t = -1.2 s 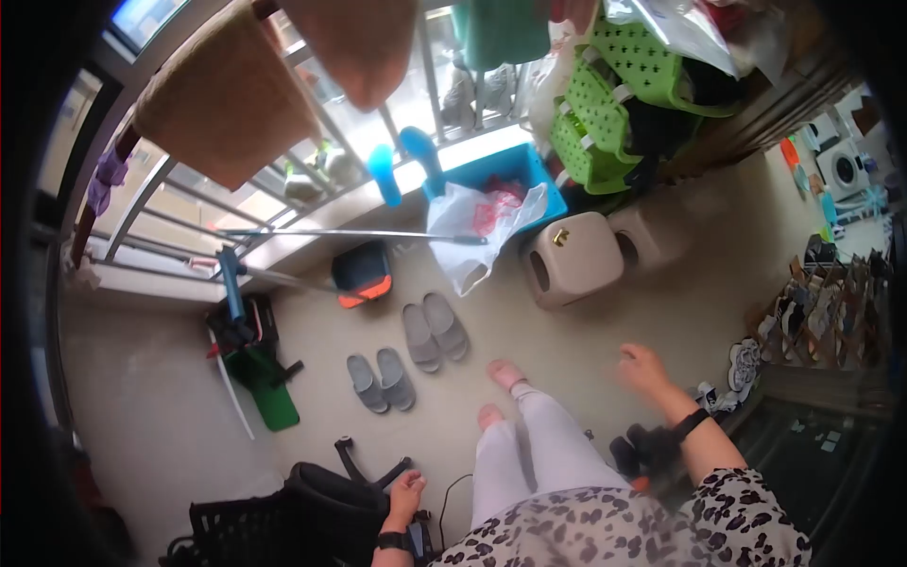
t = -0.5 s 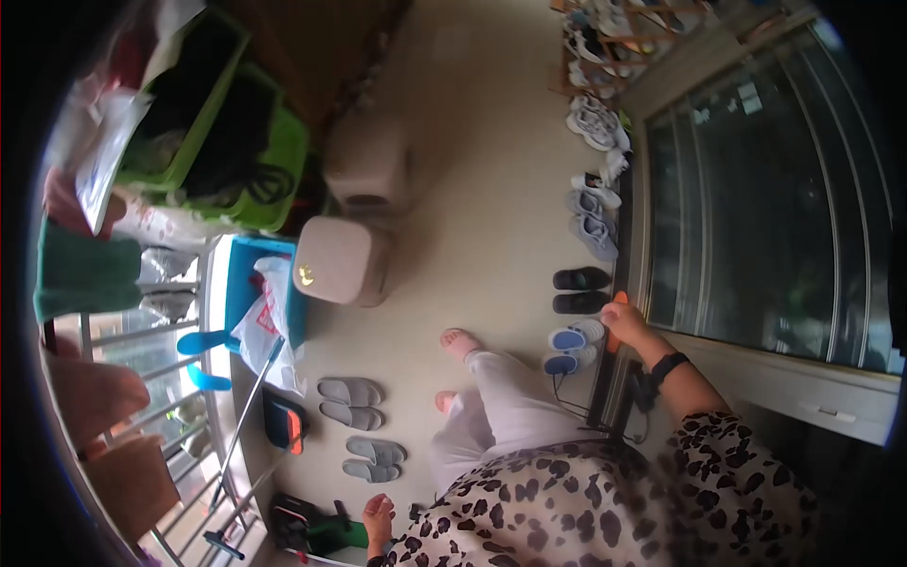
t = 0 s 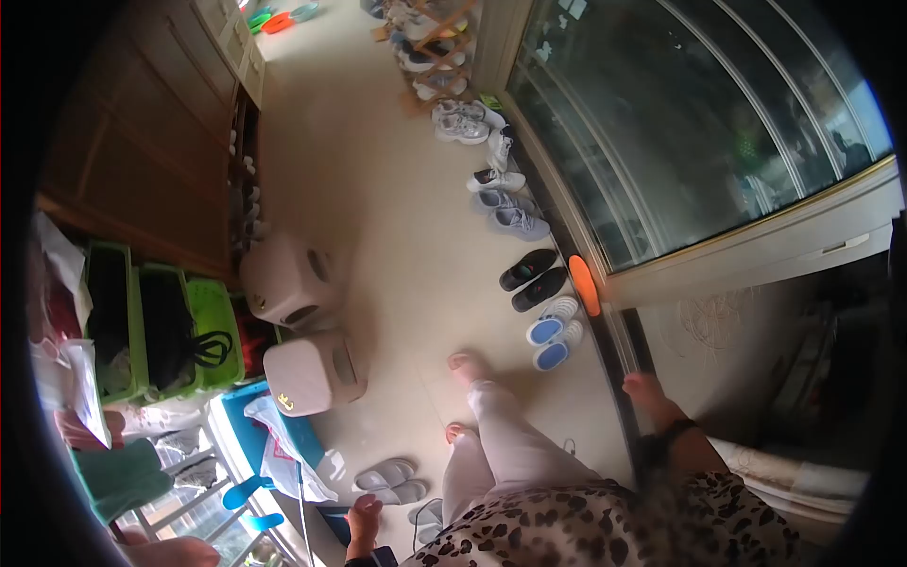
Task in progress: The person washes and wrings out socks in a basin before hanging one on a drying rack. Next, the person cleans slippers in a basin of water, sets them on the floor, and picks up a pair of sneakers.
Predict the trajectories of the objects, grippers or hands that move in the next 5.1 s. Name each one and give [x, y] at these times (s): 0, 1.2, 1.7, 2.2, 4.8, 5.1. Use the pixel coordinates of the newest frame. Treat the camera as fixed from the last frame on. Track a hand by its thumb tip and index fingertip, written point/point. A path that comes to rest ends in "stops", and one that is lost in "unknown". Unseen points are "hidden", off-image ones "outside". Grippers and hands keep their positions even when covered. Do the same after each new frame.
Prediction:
pair of grey lace-up sneakers: [513, 214] [513, 214] [489, 195] [456, 170] outside outside

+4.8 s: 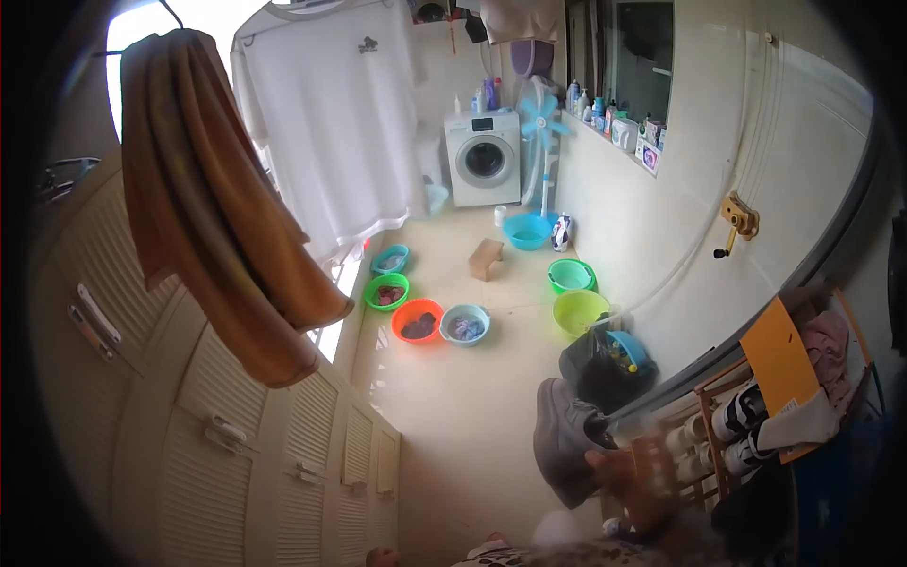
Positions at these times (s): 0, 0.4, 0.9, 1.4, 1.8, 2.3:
pair of grey lace-up sneakers: [571, 438] [573, 323] [545, 236] [545, 201] [519, 166] [486, 162]
left hand: [392, 553]/[391, 557] [412, 444]/[412, 446] [412, 403]/[410, 410] [441, 261]/[438, 266] [449, 306]/[448, 313] [441, 228]/[440, 232]
right hand: [590, 456]/[589, 466] [586, 330]/[586, 342] [550, 227]/[556, 238] [552, 198]/[555, 207] [521, 174]/[527, 176] [501, 170]/[500, 167]

